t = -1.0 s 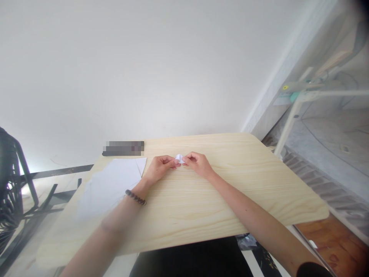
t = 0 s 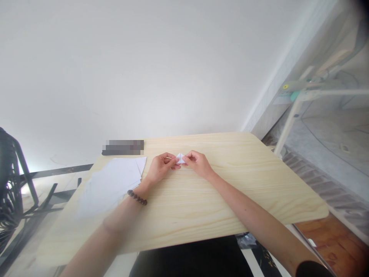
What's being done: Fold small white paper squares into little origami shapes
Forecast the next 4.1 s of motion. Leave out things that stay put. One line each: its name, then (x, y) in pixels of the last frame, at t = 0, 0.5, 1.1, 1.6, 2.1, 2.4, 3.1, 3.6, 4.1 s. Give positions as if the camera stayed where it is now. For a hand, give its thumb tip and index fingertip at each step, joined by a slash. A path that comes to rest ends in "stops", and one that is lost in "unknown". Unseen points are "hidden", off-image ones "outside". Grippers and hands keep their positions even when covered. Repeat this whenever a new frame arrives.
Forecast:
left hand: (179, 160)/(177, 160) (179, 161)/(179, 158) (178, 160)/(178, 160) (179, 161)/(179, 161) (180, 166)/(181, 164) (179, 166)/(180, 164) (180, 166)/(181, 163) (180, 169)/(182, 166) (180, 169)/(181, 169)
right hand: (184, 158)/(185, 161) (184, 159)/(186, 161) (182, 164)/(185, 164) (184, 163)/(185, 167) (183, 165)/(186, 171) (183, 165)/(187, 171) (184, 161)/(187, 171) (186, 160)/(188, 171) (187, 158)/(191, 169)

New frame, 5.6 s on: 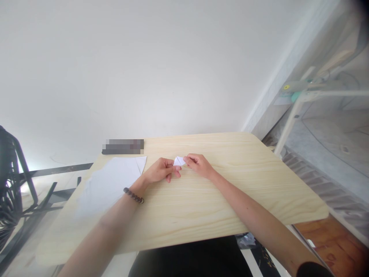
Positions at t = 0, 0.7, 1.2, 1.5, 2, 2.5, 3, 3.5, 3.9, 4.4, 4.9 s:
left hand: (181, 169)/(180, 173) (179, 167)/(177, 174) (180, 165)/(180, 171) (180, 164)/(181, 169) (179, 162)/(182, 166) (179, 162)/(179, 168) (179, 162)/(180, 167) (179, 162)/(180, 167) (179, 162)/(179, 168) (178, 162)/(179, 168) (177, 161)/(179, 161)

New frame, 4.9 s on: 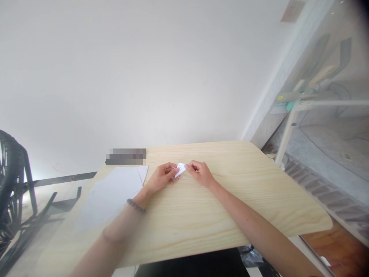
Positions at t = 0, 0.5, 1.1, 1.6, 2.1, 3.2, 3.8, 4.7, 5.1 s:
small folded white origami paper: (180, 168) (181, 169) (181, 170) (181, 171) (180, 172) (179, 171) (180, 171) (179, 172) (180, 176)
right hand: (187, 167)/(192, 173) (186, 172)/(188, 174) (186, 173)/(186, 174) (186, 173)/(186, 175) (184, 173)/(186, 178) (185, 173)/(182, 170) stops

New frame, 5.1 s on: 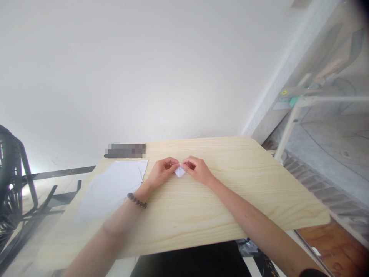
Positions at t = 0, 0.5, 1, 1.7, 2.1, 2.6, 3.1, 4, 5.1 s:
small folded white origami paper: (180, 171) (181, 172) (180, 167) (180, 165) stops
left hand: (179, 165)/(180, 166) (181, 168)/(181, 168) (182, 171)/(184, 168) (181, 169)/(182, 167) (182, 174)/(182, 172) (180, 167)/(181, 168) (179, 167)/(180, 166) (178, 166)/(180, 166) (181, 170)/(181, 170)

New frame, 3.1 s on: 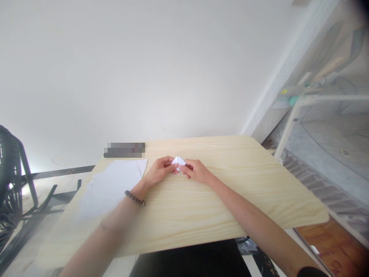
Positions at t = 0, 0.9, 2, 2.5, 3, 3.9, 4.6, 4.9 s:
right hand: (182, 168)/(182, 171) (182, 167)/(182, 172) (184, 164)/(185, 171) (183, 165)/(184, 173) (180, 169)/(181, 171) (184, 161)/(182, 165) stops

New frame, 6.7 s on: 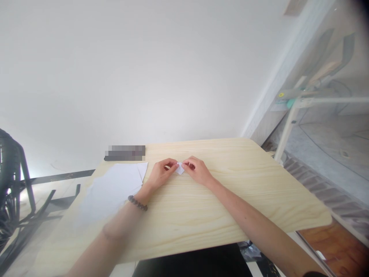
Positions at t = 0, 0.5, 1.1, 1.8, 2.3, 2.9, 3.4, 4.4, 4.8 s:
right hand: (184, 166)/(183, 167) (184, 165)/(183, 168) (185, 167)/(182, 168) (187, 161)/(184, 161) (189, 161)/(186, 160) (190, 163)/(184, 161) (185, 170)/(182, 167) (184, 169)/(182, 168) (186, 165)/(184, 163)

